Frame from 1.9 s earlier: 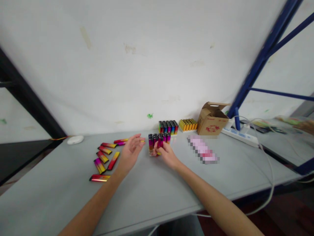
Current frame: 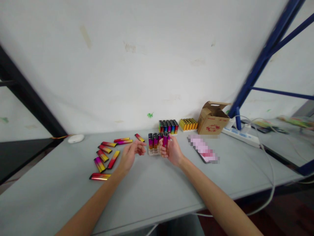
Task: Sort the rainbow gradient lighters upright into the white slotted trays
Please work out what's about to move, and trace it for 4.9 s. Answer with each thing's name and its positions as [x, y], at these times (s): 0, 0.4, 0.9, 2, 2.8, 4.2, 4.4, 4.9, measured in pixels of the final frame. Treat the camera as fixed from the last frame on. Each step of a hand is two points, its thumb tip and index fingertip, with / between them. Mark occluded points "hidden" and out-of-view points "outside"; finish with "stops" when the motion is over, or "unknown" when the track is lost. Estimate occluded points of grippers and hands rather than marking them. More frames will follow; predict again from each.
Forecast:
purple-yellow gradient lighter: [125, 142] [125, 142] [125, 142] [133, 146] [135, 148] [155, 148] [155, 148] [134, 142]
left hand: [140, 140]/[144, 147] [140, 140]/[143, 147] [139, 147]/[140, 148] [136, 148]/[135, 146] [138, 147]/[136, 145] [156, 152]/[161, 157] [157, 152]/[161, 151] [137, 138]/[141, 141]
right hand: [167, 134]/[163, 143] [166, 133]/[163, 136] [161, 144]/[160, 139] [168, 138]/[164, 137] [164, 138]/[164, 140] [156, 143]/[149, 145] [158, 143]/[150, 144] [184, 128]/[162, 128]

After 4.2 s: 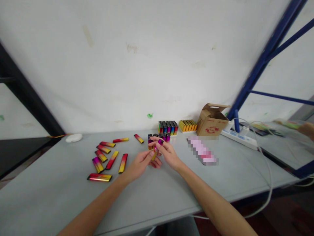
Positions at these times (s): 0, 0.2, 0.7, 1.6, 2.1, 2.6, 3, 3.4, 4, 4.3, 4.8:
purple-yellow gradient lighter: [157, 148] [157, 149] [135, 142] [136, 149] [138, 149] [139, 150] [138, 149] [145, 149] [152, 152] [161, 142] [165, 141]
left hand: [156, 152]/[160, 158] [157, 153]/[161, 152] [137, 138]/[141, 141] [137, 139]/[137, 151] [139, 143]/[138, 150] [141, 145]/[141, 151] [139, 142]/[141, 147] [149, 146]/[149, 146] [157, 153]/[157, 156] [154, 152]/[153, 148] [142, 151]/[142, 150]
right hand: [156, 144]/[149, 146] [158, 144]/[150, 144] [184, 129]/[162, 129] [164, 142]/[165, 141] [164, 142]/[166, 143] [164, 142]/[165, 141] [165, 141]/[166, 138] [166, 140]/[162, 138] [155, 148]/[155, 147] [166, 138]/[166, 137] [166, 139]/[165, 138]

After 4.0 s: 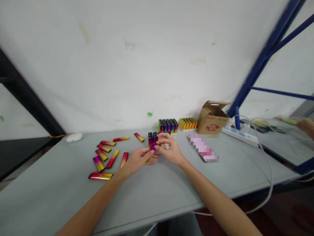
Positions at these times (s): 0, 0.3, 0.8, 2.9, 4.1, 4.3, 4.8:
purple-yellow gradient lighter: [152, 150] [161, 140] [165, 139] hidden hidden hidden hidden
purple-yellow gradient lighter: [99, 163] [99, 163] [99, 163] [103, 143] [154, 148] [156, 150] [171, 135]
left hand: [157, 151]/[158, 154] [155, 150]/[153, 147] [143, 149]/[143, 149] [106, 146]/[99, 130] [158, 153]/[160, 149] [160, 154]/[162, 159] [156, 150]/[160, 154]
right hand: [156, 146]/[156, 145] [166, 136]/[166, 135] [167, 137]/[166, 137] [168, 138]/[166, 134] [157, 143]/[156, 141] [155, 145]/[152, 141] [175, 127]/[167, 132]

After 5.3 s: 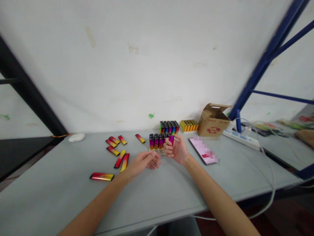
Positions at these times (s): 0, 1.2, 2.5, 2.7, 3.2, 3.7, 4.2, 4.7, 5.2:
left hand: [158, 153]/[160, 160] [157, 152]/[160, 160] [146, 144]/[146, 148] [145, 144]/[145, 147] [144, 143]/[144, 146] [141, 143]/[143, 145] [150, 156]/[153, 156] [146, 153]/[148, 152] [143, 150]/[146, 142]

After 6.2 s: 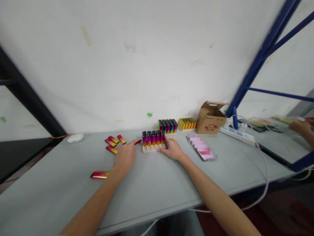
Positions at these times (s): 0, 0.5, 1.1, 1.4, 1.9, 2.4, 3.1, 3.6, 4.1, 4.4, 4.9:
red-yellow gradient lighter: [136, 143] [134, 130] [150, 152] [151, 154] [146, 149] [141, 148] [139, 149] [138, 148] [139, 149] [140, 150] [138, 143]
left hand: [132, 147]/[135, 141] [133, 134]/[132, 129] [153, 148]/[157, 151] [153, 148]/[158, 156] [147, 145]/[153, 146] [139, 140]/[147, 146] [139, 139]/[140, 150] [139, 140]/[139, 148] [140, 141]/[139, 150] [139, 140]/[142, 149] [141, 140]/[143, 139]
right hand: [157, 149]/[161, 139] [165, 137]/[167, 130] [156, 144]/[152, 143] [154, 146]/[151, 145] [165, 136]/[162, 138] [160, 143]/[161, 140] stops

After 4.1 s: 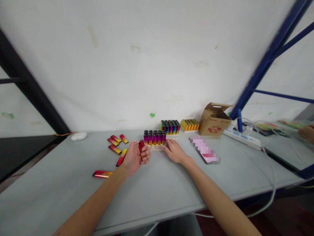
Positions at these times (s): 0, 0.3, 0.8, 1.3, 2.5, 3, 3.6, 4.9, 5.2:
red-yellow gradient lighter: [142, 149] [143, 150] [142, 143] [141, 141] [145, 142] stops
red-yellow gradient lighter: [124, 139] [124, 139] [124, 139] [124, 139] [124, 139] [124, 139] [124, 139] [139, 148] [133, 139]
left hand: [143, 141]/[142, 150] [143, 140]/[145, 149] [144, 140]/[146, 139] [146, 143]/[145, 139] [144, 143]/[144, 137] [144, 143]/[146, 138] [143, 143]/[144, 133] [141, 148]/[139, 150] [135, 141]/[134, 143]

